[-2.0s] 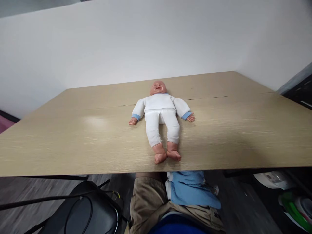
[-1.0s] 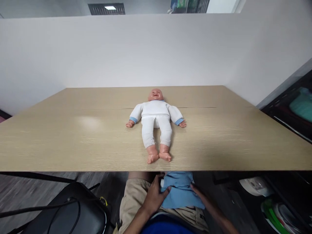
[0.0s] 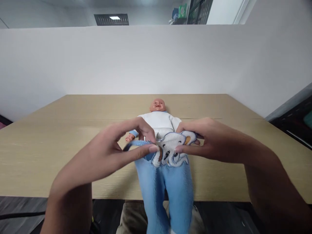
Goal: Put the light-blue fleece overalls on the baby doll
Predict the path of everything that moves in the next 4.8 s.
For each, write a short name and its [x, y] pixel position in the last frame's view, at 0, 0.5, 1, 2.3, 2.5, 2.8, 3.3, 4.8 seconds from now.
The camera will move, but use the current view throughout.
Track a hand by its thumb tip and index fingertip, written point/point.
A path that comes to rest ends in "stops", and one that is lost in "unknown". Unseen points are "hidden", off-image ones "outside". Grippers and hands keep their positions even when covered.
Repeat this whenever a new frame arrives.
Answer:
light-blue fleece overalls: [165, 172] [164, 140] [164, 132] [169, 136] [167, 133] [168, 133] [170, 157] [159, 169]
left hand: [155, 150]/[152, 142] [162, 117]/[163, 112] [160, 117]/[162, 115] [156, 111]/[155, 117] [147, 132]/[157, 124] [148, 127]/[148, 128] [163, 160]/[163, 154] [147, 167]/[149, 167]
right hand: [178, 153]/[180, 142] [174, 129]/[171, 122] [174, 131]/[164, 120] [182, 142]/[161, 136] [177, 128]/[163, 126] [172, 123]/[159, 121] [168, 151]/[164, 143] [156, 165]/[156, 158]

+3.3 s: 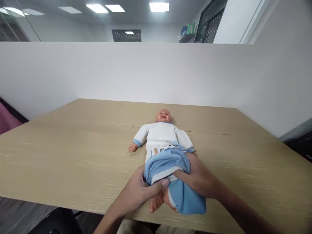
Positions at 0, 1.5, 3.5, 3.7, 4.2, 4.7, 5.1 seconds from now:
light-blue fleece overalls: [173, 174] [160, 184] [171, 170] [172, 170] [173, 169] [173, 171] [171, 168]
left hand: [167, 179]/[166, 171] [149, 182]/[151, 182] [176, 147]/[171, 148] [175, 157]/[174, 150] [171, 158]/[175, 157] [168, 161]/[174, 162] [162, 172]/[173, 168]
right hand: [172, 169]/[168, 159] [158, 181]/[158, 172] [181, 171]/[173, 163] [182, 157]/[177, 152] [184, 172]/[178, 169] [196, 180]/[182, 179] [182, 162]/[173, 164]

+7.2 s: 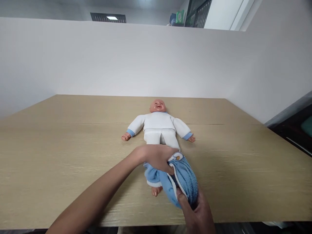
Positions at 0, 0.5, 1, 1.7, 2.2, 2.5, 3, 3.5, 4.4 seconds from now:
light-blue fleece overalls: [175, 177] [176, 177] [175, 170] [170, 164] [165, 154] [163, 157] [158, 148] [158, 153] [160, 156]
baby doll in white top: [160, 131] [160, 131] [160, 131] [161, 132] [160, 132] [160, 132] [158, 136] [159, 140] [160, 141]
left hand: [174, 175]/[177, 165] [173, 179]/[175, 158] [173, 174]/[175, 155] [160, 169]/[161, 154] [152, 146]/[149, 142] [148, 144]/[151, 141] [149, 127]/[147, 129] [147, 133]/[147, 134] [145, 137]/[150, 133]
right hand: [178, 188]/[180, 176] [186, 189]/[188, 177] [182, 179]/[182, 168] [186, 171]/[181, 159] [175, 135]/[173, 138] [175, 142]/[173, 142] [171, 127]/[169, 129] [172, 131]/[168, 129] [176, 133]/[172, 133]

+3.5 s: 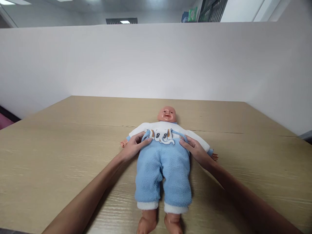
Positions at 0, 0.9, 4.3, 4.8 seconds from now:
light-blue fleece overalls: [163, 164] [165, 166] hidden [171, 165]

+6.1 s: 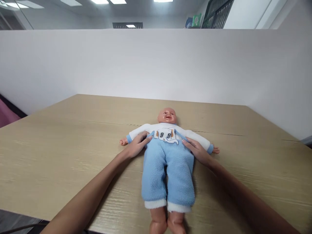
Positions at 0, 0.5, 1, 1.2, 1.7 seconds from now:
left hand: [153, 136]/[151, 141] [152, 138]/[149, 143] [151, 135]/[155, 135] [150, 134]/[154, 133] [150, 133]/[154, 130]
right hand: [182, 141]/[179, 144] [184, 145]/[182, 147] [188, 142]/[181, 142] [187, 140]/[181, 137] [187, 139]/[184, 135]

